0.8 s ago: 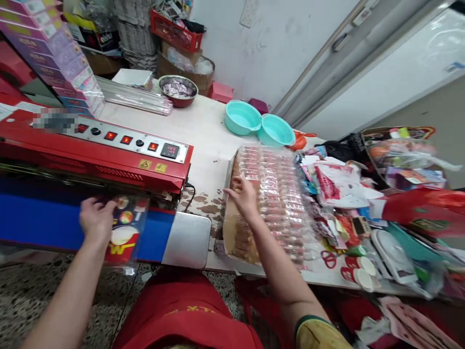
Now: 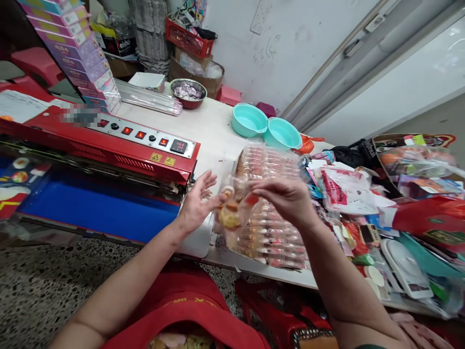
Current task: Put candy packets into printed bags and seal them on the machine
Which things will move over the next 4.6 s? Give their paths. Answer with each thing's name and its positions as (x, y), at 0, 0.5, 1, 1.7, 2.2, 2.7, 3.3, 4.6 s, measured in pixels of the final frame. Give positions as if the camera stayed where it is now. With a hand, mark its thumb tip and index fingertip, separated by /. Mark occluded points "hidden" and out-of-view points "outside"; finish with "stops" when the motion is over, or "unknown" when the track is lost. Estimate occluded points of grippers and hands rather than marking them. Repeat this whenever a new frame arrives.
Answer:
clear bag of fries-shaped candy: (232, 207) (180, 235) (131, 223) (53, 204) (53, 204) hidden hidden hidden
clear bag of fries-shaped candy: hidden hidden hidden (234, 188) (178, 236) (152, 221) (70, 199) hidden
clear bag of fries-shaped candy: hidden hidden hidden hidden hidden hidden (252, 166) (181, 233)
left hand: (222, 197)/(215, 178) (188, 195)/(185, 200) unknown
right hand: (254, 190)/(252, 189) (199, 204)/(204, 200) (220, 182)/(227, 174) (257, 182)/(255, 182) (197, 205)/(200, 201) (203, 180)/(210, 176) (263, 164)/(265, 167) (205, 223)/(208, 220)

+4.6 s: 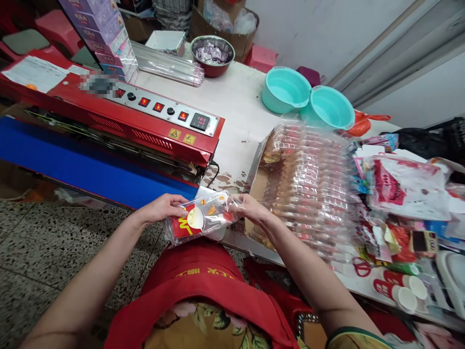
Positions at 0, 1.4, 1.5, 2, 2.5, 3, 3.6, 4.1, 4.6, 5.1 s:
clear bag of fries-shaped candy: (199, 216) (195, 207) (195, 207) (196, 207) (195, 209) (200, 204) (199, 207) (202, 209) (202, 211) (200, 216)
left hand: (188, 214)/(193, 205) (164, 200)/(160, 197) (154, 203)/(150, 200) (200, 223)/(198, 197) (209, 214)/(205, 203) (212, 219)/(214, 219) (196, 208)/(202, 197) (201, 208)/(208, 206) (206, 205)/(210, 205) (218, 194)/(219, 194)
right hand: (225, 209)/(227, 206) (225, 201)/(236, 198) (225, 202)/(236, 199) (224, 198)/(223, 189) (215, 203)/(213, 206) (219, 210)/(218, 214) (219, 198)/(228, 188) (216, 198)/(227, 188) (217, 196)/(227, 185) (219, 191)/(219, 183)

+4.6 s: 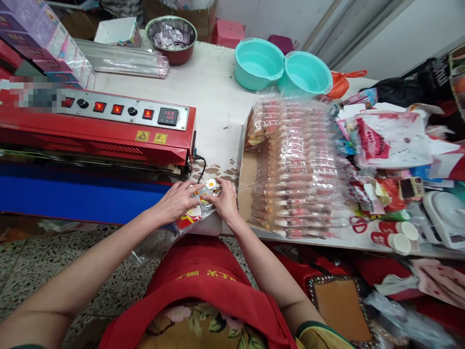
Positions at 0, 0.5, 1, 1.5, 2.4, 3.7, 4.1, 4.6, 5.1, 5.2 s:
clear bag of fries-shaped candy: (190, 213) (187, 220) (189, 227) (186, 225) hidden outside hidden hidden hidden hidden
clear bag of fries-shaped candy: hidden hidden hidden hidden (264, 114) (168, 207) (137, 200) outside stops
clear bag of fries-shaped candy: hidden hidden hidden hidden hidden hidden (262, 113) (265, 96) (197, 219) (194, 223)
left hand: (196, 204)/(200, 204) (206, 191)/(206, 191) (204, 182)/(205, 183) (191, 177)/(188, 182) unknown
right hand: (206, 193)/(214, 178) (207, 187)/(205, 179) (204, 193)/(209, 193) (203, 190)/(207, 188) (268, 129)/(271, 117) (193, 173)/(199, 170) (261, 126)/(266, 114) (275, 127)/(275, 128) (206, 184)/(207, 181) (203, 184)/(206, 181)

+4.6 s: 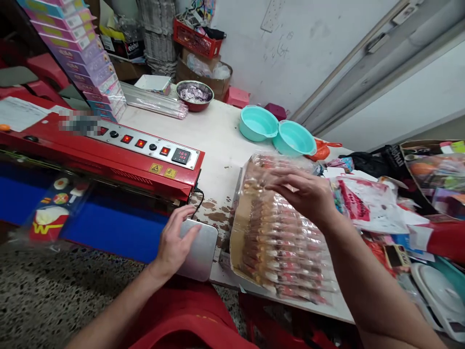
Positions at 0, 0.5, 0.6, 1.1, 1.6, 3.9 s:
clear bag of fries-shaped candy: (262, 178) (188, 258) (183, 263) (158, 242) (89, 226) hidden
clear bag of fries-shaped candy: hidden hidden hidden hidden (261, 166) (93, 222)
left hand: (198, 224)/(194, 208) (187, 207)/(184, 211) (180, 206)/(177, 211) (162, 214)/(155, 210) (133, 211)/(119, 202) (146, 216)/(140, 209)
right hand: (268, 187)/(268, 187) (202, 222)/(204, 219) (199, 221)/(202, 218) (190, 200)/(196, 201) (271, 165)/(272, 161) (271, 160)/(270, 158)

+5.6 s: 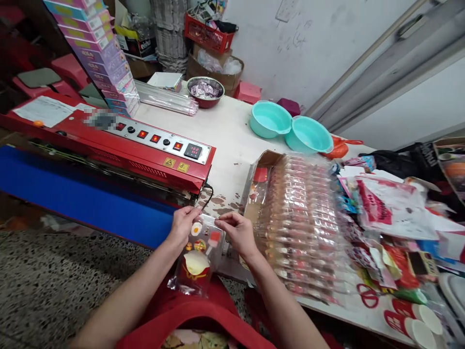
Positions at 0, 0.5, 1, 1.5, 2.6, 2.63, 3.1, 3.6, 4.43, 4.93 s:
clear bag of fries-shaped candy: (198, 255) (172, 232) hidden hidden hidden hidden hidden hidden hidden hidden
clear bag of fries-shaped candy: hidden (294, 283) (294, 283) (313, 299) (197, 265) (196, 263) (175, 241) (122, 223) hidden hidden
clear bag of fries-shaped candy: hidden hidden hidden hidden hidden hidden hidden (304, 287) (288, 279) (199, 252)
left hand: (204, 206)/(200, 214) (174, 201)/(169, 197) (182, 217)/(177, 202) (286, 288)/(291, 286) (201, 214)/(194, 204) (201, 212)/(194, 204) (181, 207)/(174, 201) (175, 206)/(162, 191) (293, 247)/(282, 231) (203, 207)/(198, 206)
right hand: (216, 220)/(220, 219) (199, 193)/(206, 194) (320, 294)/(337, 285) (317, 307)/(318, 300) (214, 220)/(222, 214) (214, 219)/(222, 213) (199, 197)/(206, 198) (330, 286)/(333, 276) (328, 263)/(324, 262) (216, 213)/(224, 212)

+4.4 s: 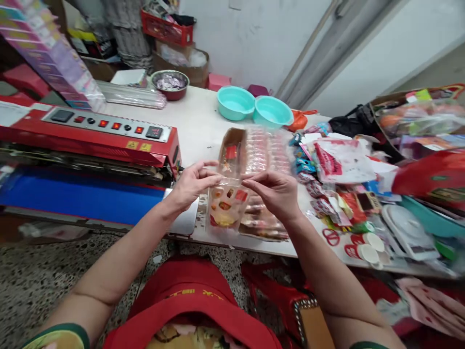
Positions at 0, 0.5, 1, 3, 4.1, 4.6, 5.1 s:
clear bag of fries-shaped candy: (226, 206) (171, 216) hidden hidden hidden hidden hidden
clear bag of fries-shaped candy: hidden hidden hidden (122, 201) outside hidden hidden
clear bag of fries-shaped candy: hidden hidden hidden (240, 191) (166, 220) (156, 213) (103, 194)
left hand: (223, 178)/(219, 172) (170, 179)/(167, 180) unknown
right hand: (244, 182)/(247, 185) (180, 180)/(189, 180) (203, 180)/(208, 174) (231, 185)/(239, 175) (180, 185)/(184, 186) (168, 177)/(177, 176) (244, 186)/(250, 178)

